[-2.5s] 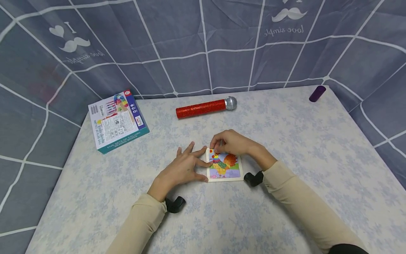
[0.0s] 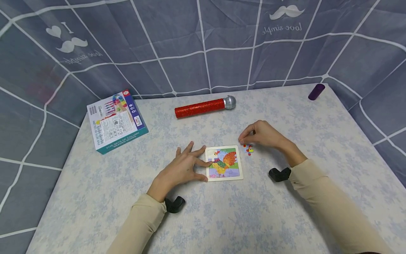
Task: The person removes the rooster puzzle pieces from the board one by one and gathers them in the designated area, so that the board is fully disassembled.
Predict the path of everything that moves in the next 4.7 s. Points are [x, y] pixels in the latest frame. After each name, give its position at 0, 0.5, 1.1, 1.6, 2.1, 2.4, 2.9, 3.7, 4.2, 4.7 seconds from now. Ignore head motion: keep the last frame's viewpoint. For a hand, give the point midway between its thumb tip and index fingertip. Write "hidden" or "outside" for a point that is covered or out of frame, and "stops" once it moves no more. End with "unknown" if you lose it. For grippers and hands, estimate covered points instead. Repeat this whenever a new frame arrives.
blue sky puzzle piece: [223, 152] [222, 152] [222, 151] [222, 152] [223, 151] [226, 150] [252, 148] [262, 148] stops
right hand: [238, 142] [217, 153] [217, 154] [217, 152] [219, 150] [222, 147] [247, 144] [258, 143] stops

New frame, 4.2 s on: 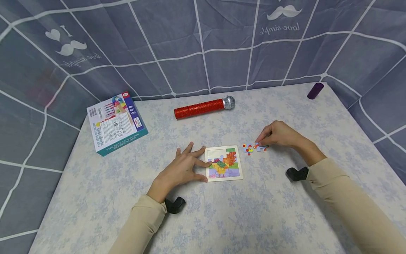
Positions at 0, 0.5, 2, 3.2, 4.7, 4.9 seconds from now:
green and orange corner puzzle piece: [231, 154] [231, 154] [231, 153] [230, 154] [260, 148] [270, 147]
right hand: [256, 144] [257, 144] [225, 149] [226, 150] [257, 141] [267, 140]

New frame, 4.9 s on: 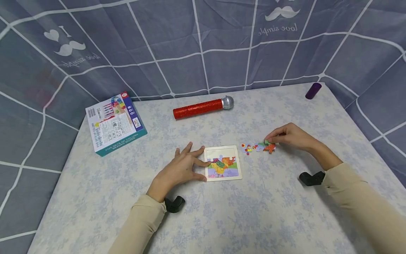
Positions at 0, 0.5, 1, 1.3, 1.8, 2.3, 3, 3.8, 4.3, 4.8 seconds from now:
right hand: [266, 140] [269, 141] [270, 141] [270, 140] [247, 144] [218, 158] [213, 163] stops

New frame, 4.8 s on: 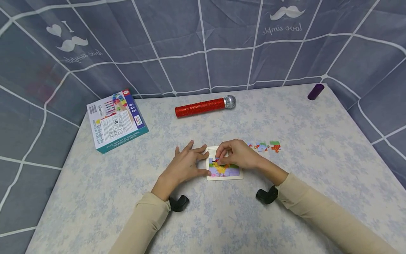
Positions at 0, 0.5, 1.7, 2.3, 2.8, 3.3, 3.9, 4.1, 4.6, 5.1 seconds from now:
purple, blue and green puzzle piece: [214, 162] [235, 161] [250, 161] stops
right hand: [215, 161] [236, 158] [251, 159] [252, 160] [250, 156] [226, 159] [226, 161] [226, 161] [224, 161] [228, 158]

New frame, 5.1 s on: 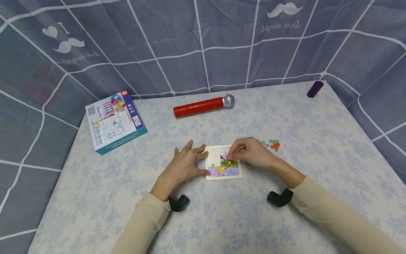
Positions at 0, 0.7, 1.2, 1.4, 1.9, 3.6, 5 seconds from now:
green rooster wing puzzle piece: [225, 161] [260, 161] [264, 160] [265, 161] [265, 160] hidden [266, 162]
orange tail and grass puzzle piece: [233, 164] [233, 164] [233, 164] [233, 164] [233, 164] [232, 162] [256, 157]
right hand: [227, 158] [261, 156] [265, 157] [265, 157] [265, 158] [232, 163] [257, 154]

